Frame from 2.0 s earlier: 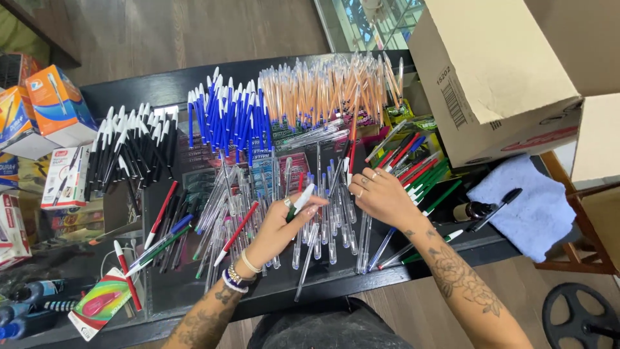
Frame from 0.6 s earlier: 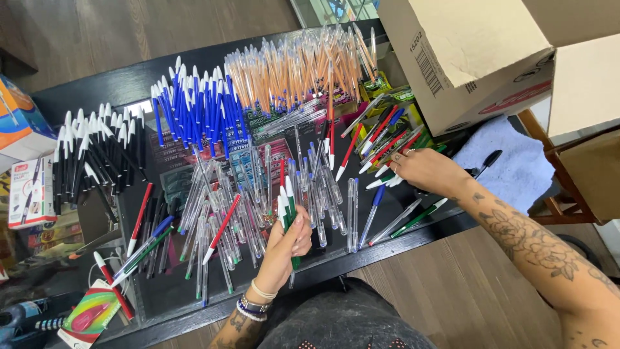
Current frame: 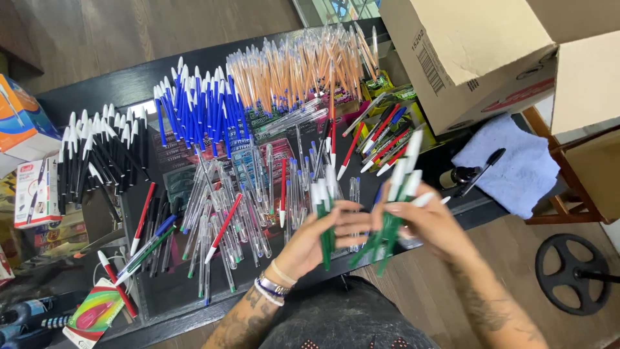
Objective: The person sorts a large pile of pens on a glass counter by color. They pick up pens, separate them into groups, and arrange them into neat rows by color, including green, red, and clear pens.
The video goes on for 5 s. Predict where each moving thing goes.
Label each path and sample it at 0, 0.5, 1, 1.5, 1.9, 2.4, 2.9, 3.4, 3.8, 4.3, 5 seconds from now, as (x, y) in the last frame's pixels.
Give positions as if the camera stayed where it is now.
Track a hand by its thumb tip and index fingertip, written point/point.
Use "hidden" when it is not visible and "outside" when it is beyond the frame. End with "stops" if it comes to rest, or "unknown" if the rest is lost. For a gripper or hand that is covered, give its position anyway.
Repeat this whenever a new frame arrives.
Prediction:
bunch of green pens: (325, 218) (347, 254) (346, 275) (339, 253) (338, 252) (314, 259) (74, 293) (90, 310) (60, 305) (82, 309) (122, 336)
handful of green pens: (395, 208) (365, 235) hidden hidden hidden hidden hidden hidden hidden hidden hidden
green pen with white cap: (422, 217) (422, 217) (422, 217) (416, 217) (401, 232) (326, 248) hidden hidden hidden hidden hidden
green pen with white cap: (145, 255) (145, 255) (145, 255) (145, 255) (145, 255) (145, 255) (145, 255) (145, 255) (151, 251) (159, 247) (147, 259)
left hand: (341, 209)/(362, 210) (356, 260)/(353, 279) (360, 283)/(364, 284) (352, 255)/(366, 236) (349, 241)/(367, 237) (328, 251)/(337, 242) (106, 285)/(79, 286) (108, 312)/(88, 306) (83, 309)/(69, 295) (97, 287)/(100, 287) (126, 316)/(126, 309)
right hand: (382, 204)/(379, 194) (348, 244)/(349, 233) (356, 247)/(337, 236) (432, 223)/(429, 217) (427, 225)/(426, 223) (331, 284)/(318, 271) (282, 286)/(267, 274) (182, 292)/(144, 295) (120, 296)/(95, 281) (192, 241)/(187, 236) (182, 243)/(177, 242)

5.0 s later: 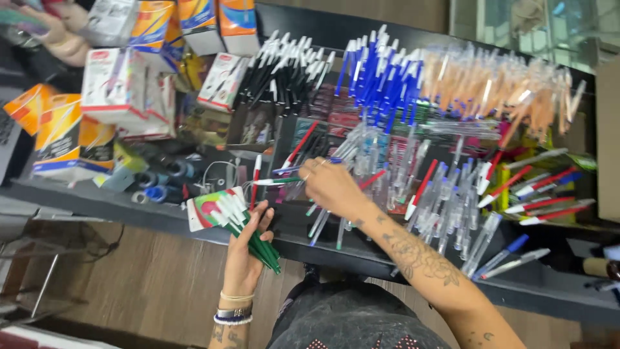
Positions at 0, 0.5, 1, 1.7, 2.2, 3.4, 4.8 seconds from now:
bunch of green pens: (247, 231) (246, 228) (214, 243) (275, 164) (282, 170) (280, 176) (277, 187)
green pen with white cap: (281, 180) (253, 224) hidden hidden hidden hidden hidden
red pen with white cap: (255, 182) (255, 182) (256, 206) (300, 213) (299, 212) (299, 212) (318, 212)
red pen with white cap: (300, 144) (300, 144) (300, 144) (300, 144) (300, 144) (309, 164) (324, 197)
left hand: (256, 217)/(257, 212) (255, 215)/(260, 218) (226, 227)/(222, 221) (280, 172)/(261, 167) (284, 191)/(267, 162) (297, 192)/(276, 177) (338, 211)/(349, 210)
right hand: (311, 183)/(308, 179) (266, 233)/(274, 226) (254, 200)/(243, 178) (299, 201)/(290, 193) (297, 200)/(294, 191) (315, 147)/(309, 150) (340, 229)/(342, 211)

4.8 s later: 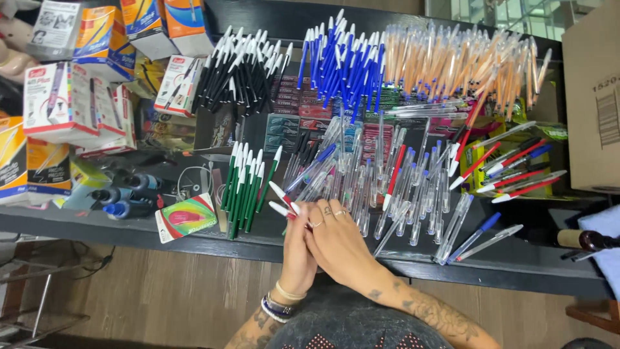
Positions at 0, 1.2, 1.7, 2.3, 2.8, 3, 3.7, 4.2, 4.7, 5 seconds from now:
bunch of red pens: (287, 204) (364, 225) (368, 244) (367, 241) (361, 242) (362, 245) (357, 251) (356, 220) (392, 225) (399, 236)
red pen with white cap: (394, 177) (387, 219) hidden hidden hidden hidden hidden hidden hidden hidden
pair of red pens: (459, 150) (459, 150) (459, 150) (459, 150) (458, 145) (460, 147) (454, 153) (472, 181) (400, 234) (402, 236)
orange pen with clear cap: (480, 101) (480, 101) (484, 99) (549, 69) (548, 73) (548, 73) (548, 73) hidden hidden hidden
left hand: (304, 209)/(316, 207) (373, 216)/(383, 220) (382, 232)/(396, 241) (381, 243)/(391, 248) (375, 241)/(384, 246) (376, 243)/(385, 248) (372, 251)/(380, 255) (385, 237)/(379, 217) (398, 209)/(403, 231) (408, 216)/(420, 227)
right hand: (306, 226)/(308, 208) (384, 212)/(388, 209) (476, 114)/(478, 127) (532, 81)/(539, 100) (487, 126)/(471, 115) (475, 138)/(461, 120) (465, 148)/(449, 141) (469, 190)/(462, 181) (403, 226)/(402, 229) (414, 220)/(418, 221)

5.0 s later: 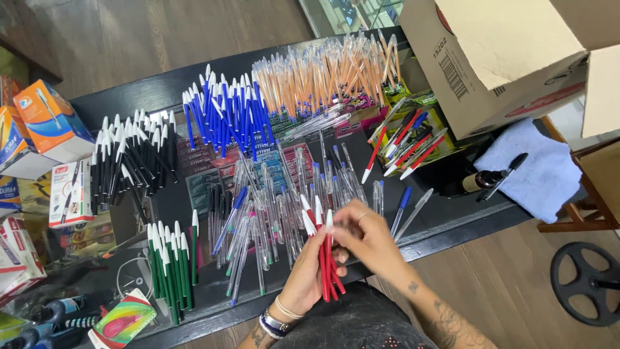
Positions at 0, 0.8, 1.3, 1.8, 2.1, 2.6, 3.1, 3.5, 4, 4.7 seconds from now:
bunch of red pens: (325, 250) (321, 255) (330, 255) (319, 258) (319, 259) (317, 260) (313, 263) (313, 265) (314, 266) (313, 274)
red pen with white cap: (374, 155) (367, 170) (343, 247) hidden hidden hidden hidden hidden hidden hidden
few red pens with white caps: (415, 147) (415, 147) (415, 147) (404, 155) (396, 120) (437, 150) (434, 147) (422, 156) (405, 159) (405, 177)
left hand: (325, 228)/(341, 232) (339, 252)/(342, 238) (343, 259)/(351, 251) (333, 254)/(337, 251) (333, 255)/(337, 251) (332, 256)/(336, 252) (329, 260)/(333, 257) (328, 262)/(331, 257) (330, 264)/(333, 260) (325, 264)/(326, 266)
right hand: (330, 229)/(334, 229) (366, 175)/(359, 168) (341, 240)/(333, 208) (409, 130)/(404, 136) (406, 126)/(403, 120) (430, 161)/(437, 164) (424, 155)/(440, 167) (438, 170)/(425, 158) (416, 159)/(410, 152) (393, 175)/(405, 173)

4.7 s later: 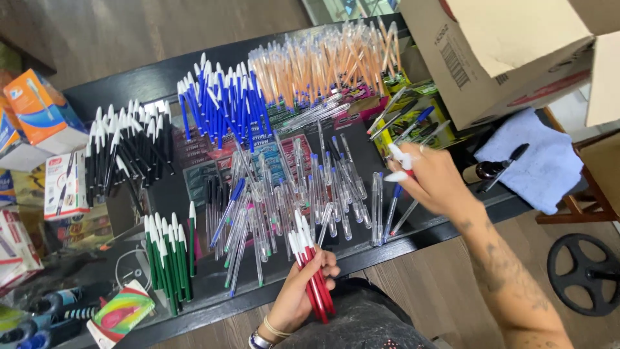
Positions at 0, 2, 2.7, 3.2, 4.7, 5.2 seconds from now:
bunch of red pens: (311, 267) (315, 264) (318, 262) (317, 261) (197, 268) (208, 221)
small bundle of clear pens: (314, 114) (314, 114) (318, 114) (325, 123) (342, 122) (342, 122)
pile of clear pens: (257, 208) (257, 208) (257, 208) (257, 208) (265, 202) (276, 193)
left hand: (322, 257)/(323, 258) (331, 285)/(335, 284) (334, 282)/(338, 280) (334, 280)/(339, 275) (212, 277)/(213, 271) (208, 246)/(186, 230)
right hand: (392, 167)/(404, 165) outside (294, 148)/(300, 116) (299, 155)/(302, 120) (221, 254)/(202, 225) (236, 245)/(221, 217)

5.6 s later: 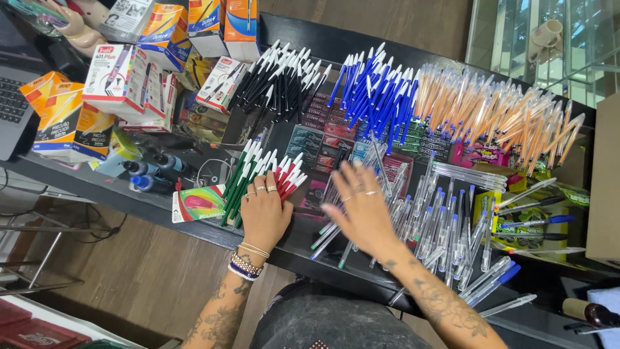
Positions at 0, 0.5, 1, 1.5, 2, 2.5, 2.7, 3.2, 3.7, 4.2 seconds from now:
pile of clear pens: (373, 199) (369, 206) (372, 211) (370, 209) (378, 209) (374, 196) stops
clear pen with blue cap: (494, 287) (494, 287) (494, 287) (494, 287) (494, 287) (494, 287) (494, 287) (502, 267) outside outside
left hand: (286, 203)/(268, 175) (306, 201)/(286, 166) (346, 202)/(335, 203) (332, 199)/(323, 201) (359, 210)/(358, 202) (462, 233)/(471, 239) (477, 236)/(478, 239) (459, 235)/(479, 242) (513, 248)/(500, 229) (528, 240)/(533, 199)
right hand: (324, 206)/(335, 174) (411, 224)/(421, 200) (473, 303)/(491, 301) (490, 317)/(517, 321) (489, 316)/(512, 319) (495, 325)/(510, 326) (484, 312)/(497, 316) (474, 276)/(480, 290) outside/(578, 345) (617, 337)/outside

